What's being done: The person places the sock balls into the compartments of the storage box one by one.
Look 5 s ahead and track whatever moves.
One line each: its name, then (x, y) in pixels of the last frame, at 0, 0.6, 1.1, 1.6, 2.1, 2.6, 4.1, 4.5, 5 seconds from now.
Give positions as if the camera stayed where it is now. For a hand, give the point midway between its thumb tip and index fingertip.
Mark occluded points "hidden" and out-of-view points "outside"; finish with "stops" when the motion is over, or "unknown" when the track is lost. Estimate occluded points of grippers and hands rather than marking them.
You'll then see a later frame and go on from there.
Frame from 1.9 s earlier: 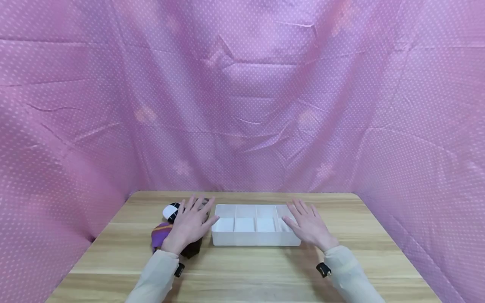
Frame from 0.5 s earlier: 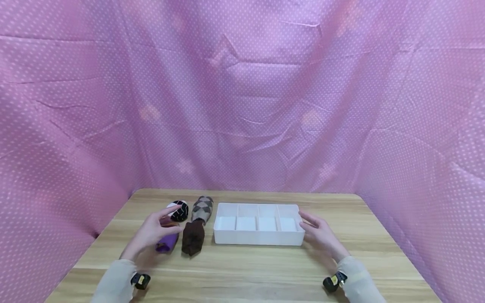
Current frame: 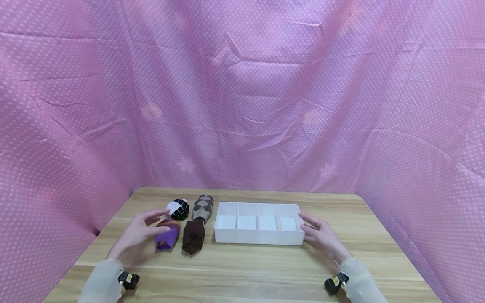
purple sock ball with orange stripe: (167, 236) (167, 236) (167, 239) (166, 240) (171, 233) (185, 224) (225, 214) (228, 216) (230, 219)
left hand: (165, 219) (166, 224) (167, 229) (167, 229) (170, 224) (183, 215) (225, 207) (229, 210) (232, 214)

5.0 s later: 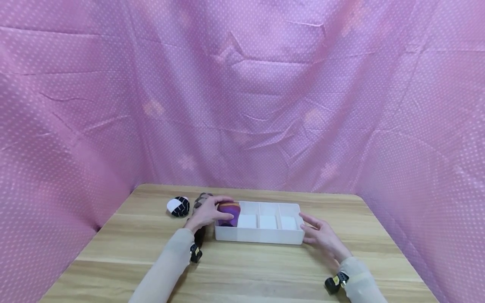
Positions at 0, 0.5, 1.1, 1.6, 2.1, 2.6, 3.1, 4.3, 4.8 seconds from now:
left hand: (230, 209) (230, 208) (228, 208) (228, 206) (229, 205) (222, 203) (207, 208) (193, 221) (194, 226)

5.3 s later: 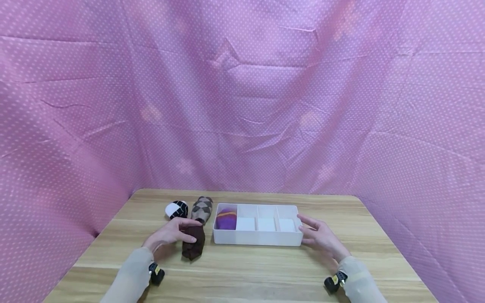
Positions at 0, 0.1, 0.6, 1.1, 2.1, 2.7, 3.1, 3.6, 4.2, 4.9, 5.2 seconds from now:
dark brown sock ball: (193, 241) (193, 241) (194, 229) (196, 218) (217, 214) (228, 213) (233, 210) (239, 208) (244, 211) stops
left hand: (195, 232) (195, 232) (195, 220) (197, 209) (215, 205) (228, 205) (232, 200) (237, 199) (244, 203) (245, 207) (245, 207)

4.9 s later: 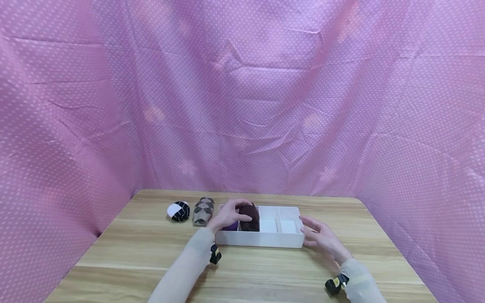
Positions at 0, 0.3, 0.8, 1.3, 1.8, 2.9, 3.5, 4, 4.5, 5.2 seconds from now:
beige and gray argyle sock ball: (203, 211) (203, 211) (203, 211) (203, 211) (203, 211) (203, 211) (204, 211) (202, 216) (203, 224) (203, 228)
left hand: (250, 212) (249, 213) (246, 211) (239, 209) (225, 208) (204, 202) (207, 204) (207, 208) (208, 217) (208, 221)

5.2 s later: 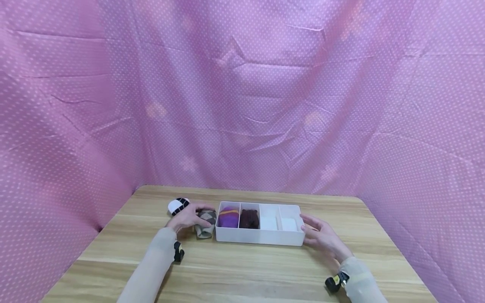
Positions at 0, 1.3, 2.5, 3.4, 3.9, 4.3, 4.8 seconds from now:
beige and gray argyle sock ball: (205, 223) (209, 205) (241, 192) (265, 207) (270, 212) stops
left hand: (209, 217) (209, 197) (238, 185) (265, 200) (270, 204) stops

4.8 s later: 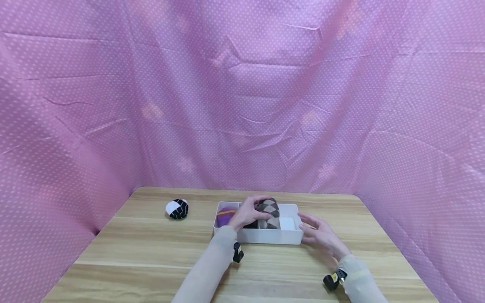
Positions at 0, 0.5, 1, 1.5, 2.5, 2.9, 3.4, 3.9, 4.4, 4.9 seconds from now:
left hand: (268, 207) (267, 207) (269, 209) (271, 214) (260, 203) (246, 202) (224, 202) (204, 204) (186, 202) (173, 201)

